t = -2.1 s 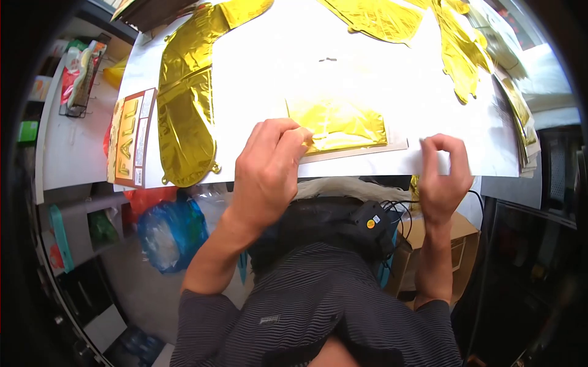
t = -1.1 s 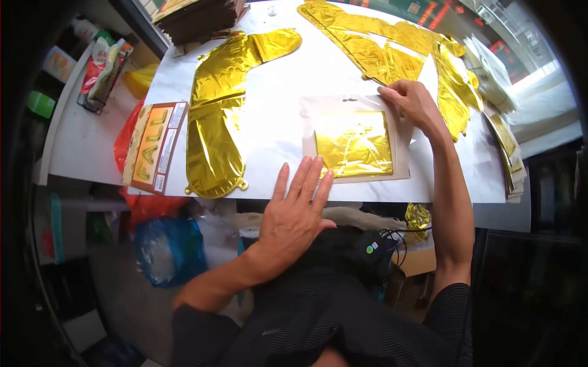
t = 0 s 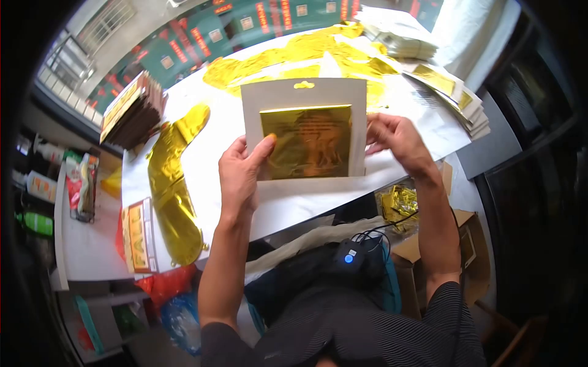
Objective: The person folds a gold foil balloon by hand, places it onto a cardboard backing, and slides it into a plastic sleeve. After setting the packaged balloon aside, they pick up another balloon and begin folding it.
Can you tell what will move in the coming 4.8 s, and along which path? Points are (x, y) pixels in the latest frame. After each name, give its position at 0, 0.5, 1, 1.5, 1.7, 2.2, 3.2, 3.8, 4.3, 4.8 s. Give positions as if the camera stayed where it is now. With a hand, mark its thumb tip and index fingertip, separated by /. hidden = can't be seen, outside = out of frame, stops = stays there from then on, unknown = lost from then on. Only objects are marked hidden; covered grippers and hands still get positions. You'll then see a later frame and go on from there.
packaged gold balloon on cardboard in a clear sleeve: (305, 130) (439, 74) (441, 80) (433, 77) stops
gold foil letter A balloon: (280, 61) (280, 61) (280, 61) (280, 61) (280, 61) (280, 61) (279, 74) (283, 73) (279, 69) (281, 56)
left hand: (270, 137)/(265, 133) (309, 145)/(299, 135) (314, 152)/(309, 139) (358, 342)/(410, 335) outside outside (240, 121)/(240, 111) (255, 88)/(252, 80) (259, 93)/(253, 87) (262, 75)/(252, 71)
right hand: (365, 122)/(355, 125) (463, 93)/(458, 98) (466, 89)/(467, 96) (399, 101)/(399, 92) (338, 113)/(336, 102) (274, 112)/(270, 99) (274, 109)/(267, 102) (270, 92)/(273, 87) (267, 84)/(276, 88) (279, 45)/(282, 48)

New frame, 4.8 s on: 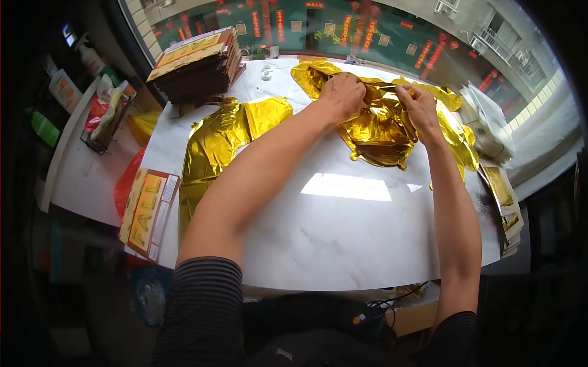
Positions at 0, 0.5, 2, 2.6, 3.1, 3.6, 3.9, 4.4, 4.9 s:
gold foil letter A balloon: (384, 95) (432, 78) (462, 71) (438, 153) (426, 130) (386, 167) (380, 165) (365, 163) (365, 163)
left hand: (363, 107)/(354, 97) (368, 108)/(349, 91) (319, 51)/(316, 48) (398, 130)/(397, 115) (324, 100)/(332, 94) (304, 144)/(317, 137) (332, 212)/(351, 187) (324, 263)/(333, 235) (188, 282)/(172, 267)
right hand: (396, 88)/(395, 91) (497, 69)/(486, 71) unknown

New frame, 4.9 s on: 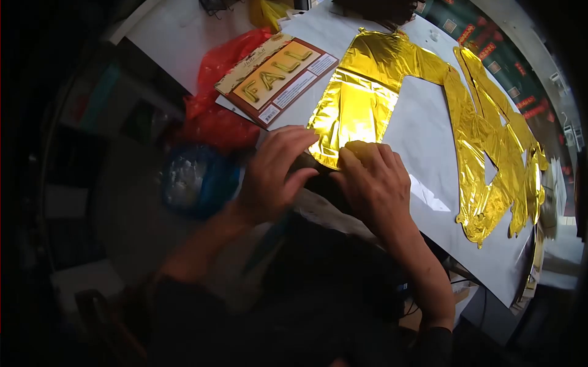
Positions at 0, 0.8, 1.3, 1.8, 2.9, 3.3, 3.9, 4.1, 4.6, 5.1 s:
gold foil letter L balloon: (367, 79) (369, 81) (368, 81) (369, 79) (369, 79) (369, 79) (370, 78) (372, 78) (405, 37) outside
left hand: (311, 164)/(316, 136) (324, 134)/(322, 132) (326, 128)/(324, 120) (321, 128)/(320, 120) (332, 135)/(327, 130) (330, 125)/(328, 121) (328, 132)/(326, 123) (329, 132)/(328, 115) (365, 66)/(367, 56) (394, 69)/(385, 54)
right hand: (341, 176)/(344, 152) (349, 149)/(353, 146) (343, 172)/(342, 152) (349, 154)/(354, 152) (356, 144)/(358, 127) (359, 143)/(365, 115) (353, 149)/(369, 101) (349, 139)/(356, 117) outside unknown

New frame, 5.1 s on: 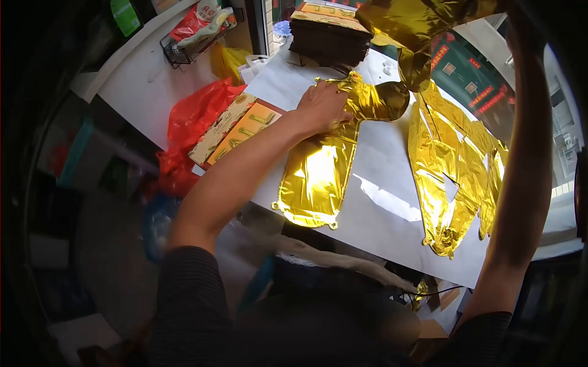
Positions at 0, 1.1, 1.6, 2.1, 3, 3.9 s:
gold foil letter L balloon: (418, 23) (526, 146) (468, 175) (448, 181) (448, 182) (454, 177)
left hand: (350, 117)/(341, 102) (491, 103)/(500, 106) (469, 124)/(465, 118) (440, 135)/(439, 134) (443, 136)/(441, 128) (442, 131)/(441, 119)

